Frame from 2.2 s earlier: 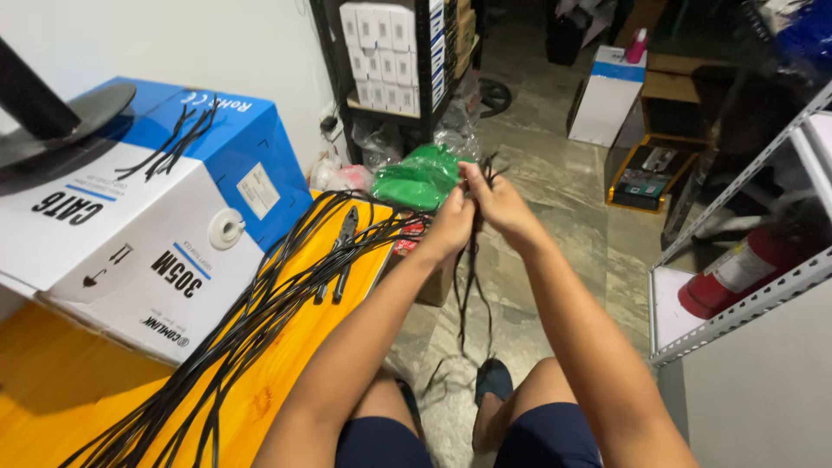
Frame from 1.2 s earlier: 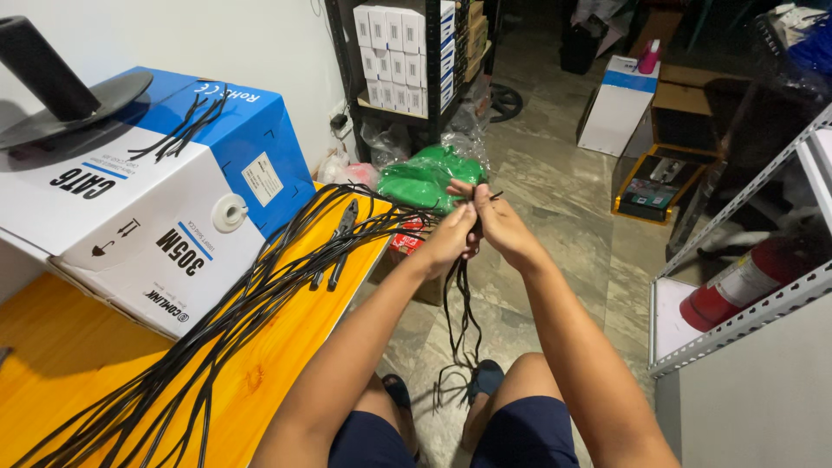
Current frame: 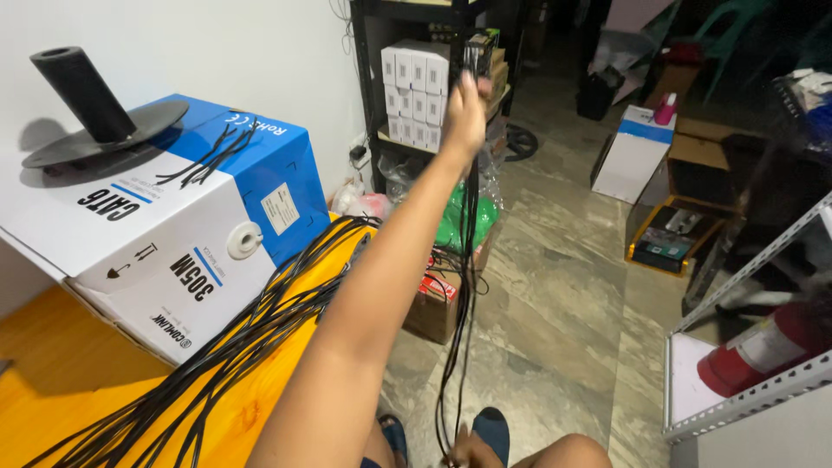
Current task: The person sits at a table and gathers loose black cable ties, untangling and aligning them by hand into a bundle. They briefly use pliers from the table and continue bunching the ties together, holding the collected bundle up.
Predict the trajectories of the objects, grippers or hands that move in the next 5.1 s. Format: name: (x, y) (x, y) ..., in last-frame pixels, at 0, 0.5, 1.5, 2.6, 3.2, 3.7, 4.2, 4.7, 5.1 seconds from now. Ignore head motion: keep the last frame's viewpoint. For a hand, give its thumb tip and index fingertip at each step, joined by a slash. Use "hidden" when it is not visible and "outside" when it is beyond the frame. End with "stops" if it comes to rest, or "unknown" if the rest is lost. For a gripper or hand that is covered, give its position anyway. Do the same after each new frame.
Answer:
bundle of black cable ties: (465, 254) (471, 251) (465, 236) (466, 287) (477, 255) (468, 242) (474, 251) (473, 290) (474, 271)
left hand: (467, 72)/(489, 88) (485, 148)/(491, 161) (468, 3)/(481, 26) (490, 195)/(504, 212) (487, 107)/(496, 132) unknown
right hand: (440, 428)/(459, 397) (457, 269)/(455, 277) (452, 433)/(457, 435) (503, 197)/(491, 207) (464, 266)/(464, 276) (451, 391)/(458, 422) (474, 434)/(482, 451) (494, 230)/(481, 234) (466, 322)/(468, 333)

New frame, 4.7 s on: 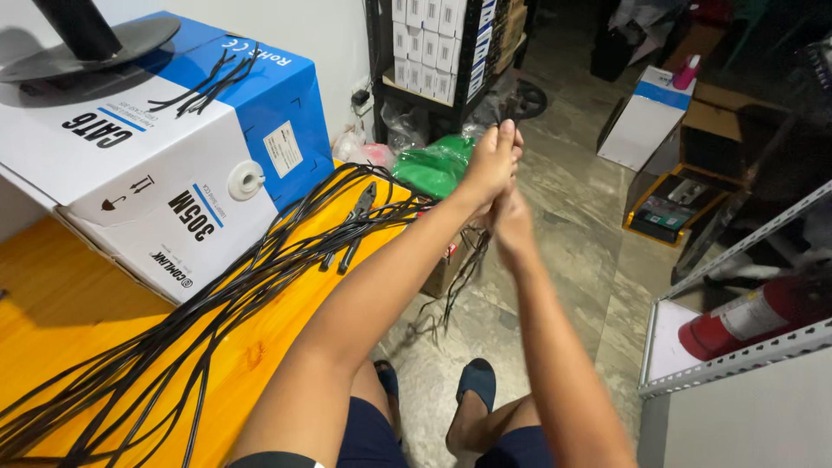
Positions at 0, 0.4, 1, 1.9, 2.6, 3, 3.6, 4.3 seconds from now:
bundle of black cable ties: (476, 247) (478, 228) (507, 238) (465, 231) (418, 167) (385, 131) (381, 132) (412, 144)
loose bunch of black cable ties: (227, 306) (227, 306) (227, 306) (227, 306) (237, 306) (260, 307) (265, 317) (253, 322)
left hand: (510, 125)/(520, 146) (486, 70)/(496, 91) (505, 71)/(520, 92) (411, 106)/(428, 121) (364, 261)/(337, 230) (315, 249)/(312, 246) (332, 266)/(320, 265) (367, 148)/(359, 111)
right hand: (503, 187)/(488, 191) (464, 278)/(466, 289) (461, 318)/(483, 285) (461, 247)/(462, 249) (408, 178)/(426, 173) (380, 148)/(403, 150) (378, 150)/(407, 152) (401, 161)/(433, 157)

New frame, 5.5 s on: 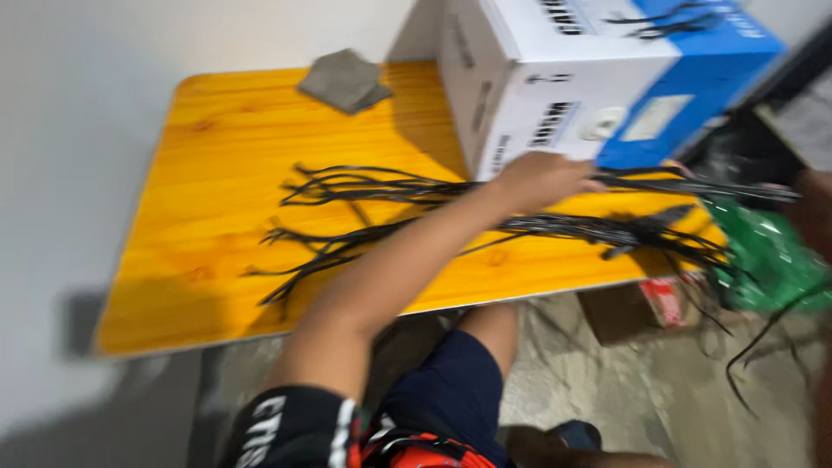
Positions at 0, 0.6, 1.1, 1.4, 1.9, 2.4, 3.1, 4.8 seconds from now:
bundle of black cable ties: (637, 183) (537, 178) (511, 184) (508, 177) (478, 194) (513, 188) (551, 210) outside
left hand: (596, 192)/(573, 182) (432, 173)/(413, 177) (358, 182)/(344, 189) (355, 182)/(338, 186) (351, 185)/(329, 184) (480, 209)/(472, 184) (621, 195)/(589, 169) outside

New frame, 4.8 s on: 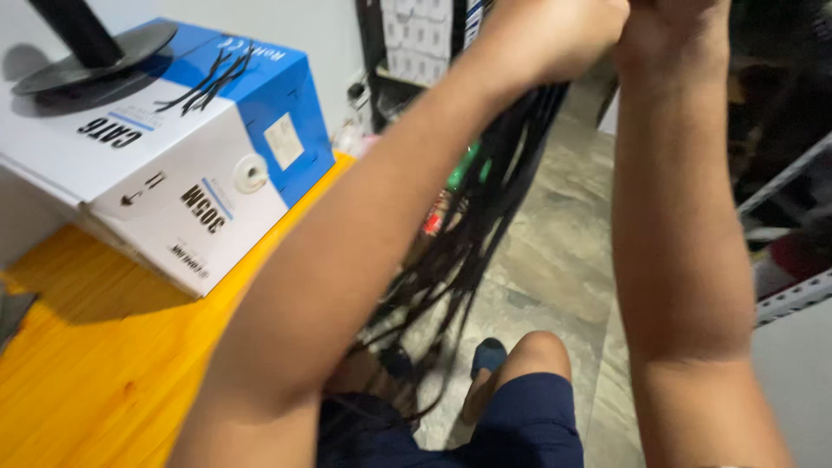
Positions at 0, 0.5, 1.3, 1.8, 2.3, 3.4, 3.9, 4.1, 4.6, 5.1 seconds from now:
bundle of black cable ties: (487, 208) (552, 179) (483, 210) (464, 229) (457, 241) (449, 245) (436, 249) (434, 246) (463, 217) (484, 172)
single black cable tie: hidden hidden hidden hidden hidden (497, 248) (545, 190) (542, 224) (536, 294) (454, 313)
left hand: (618, 9)/(603, 9) (596, 126)/(580, 102) (513, 194)/(509, 172) (488, 197)/(485, 202) (476, 194)/(480, 196) (466, 190)/(473, 200) (447, 185)/(447, 202) (444, 184)/(443, 201) (494, 122)/(490, 145) (509, 52)/(504, 76)

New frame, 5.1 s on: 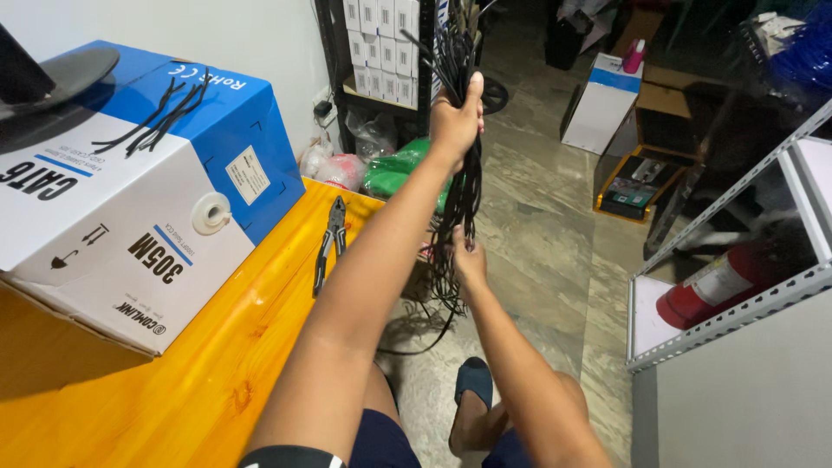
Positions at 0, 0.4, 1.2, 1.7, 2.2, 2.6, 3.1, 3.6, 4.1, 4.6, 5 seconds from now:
bundle of black cable ties: (460, 195) (461, 208) (440, 231) (446, 273) (443, 266) (439, 259) (438, 265) stops
single black cable tie: (435, 338) (452, 324) (486, 294) (485, 261) (494, 262) (482, 280) (473, 286) (468, 267) (475, 274) (465, 269) (470, 277)
left hand: (481, 76)/(477, 100) (483, 80)/(480, 97) (462, 155)/(467, 170) (464, 193)/(472, 203) (458, 191)/(468, 193) (460, 190)/(463, 193) (453, 188)/(450, 192) stops
right hand: (460, 223)/(458, 238) (454, 272)/(460, 274) (498, 213)/(485, 222) (470, 181)/(470, 188) (476, 181)/(476, 194) (473, 183)/(488, 185) (468, 188)/(464, 185) (464, 192)/(462, 196) (463, 199)/(462, 191) (465, 202)/(462, 199) (463, 205)/(459, 207)

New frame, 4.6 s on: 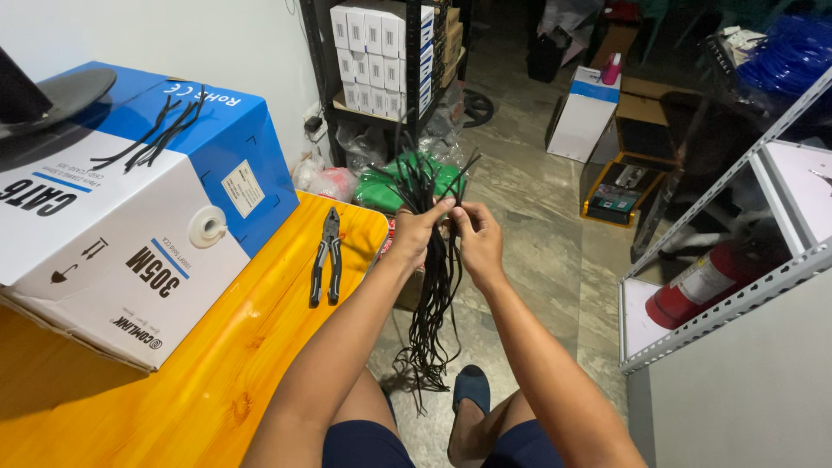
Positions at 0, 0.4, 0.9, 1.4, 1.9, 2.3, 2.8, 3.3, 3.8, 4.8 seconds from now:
bundle of black cable ties: (434, 273) (429, 273) (429, 271) (406, 269) (431, 253) (436, 252) (440, 257) (431, 258) (435, 254) (410, 211)
single black cable tie: (459, 276) (463, 283) (468, 277) (548, 280) (534, 251) (514, 269) (481, 295) (477, 291) (493, 290) (475, 285)
left hand: (448, 201)/(443, 202) (446, 199)/(441, 206) (453, 204)/(450, 213) (405, 185)/(398, 200) (460, 178)/(459, 180) (465, 160)/(468, 161) (471, 182)/(466, 181) (466, 182)/(462, 177) (468, 185)/(462, 193) (407, 82)/(409, 94)
right hand: (456, 210)/(453, 207) (454, 213)/(450, 215) (464, 195)/(456, 199) (656, 156)/(644, 167) (521, 157)/(519, 162) (471, 173)/(468, 169) (481, 162)/(483, 171) (475, 160)/(456, 156) (469, 159)/(469, 135) (491, 348)/(484, 350)

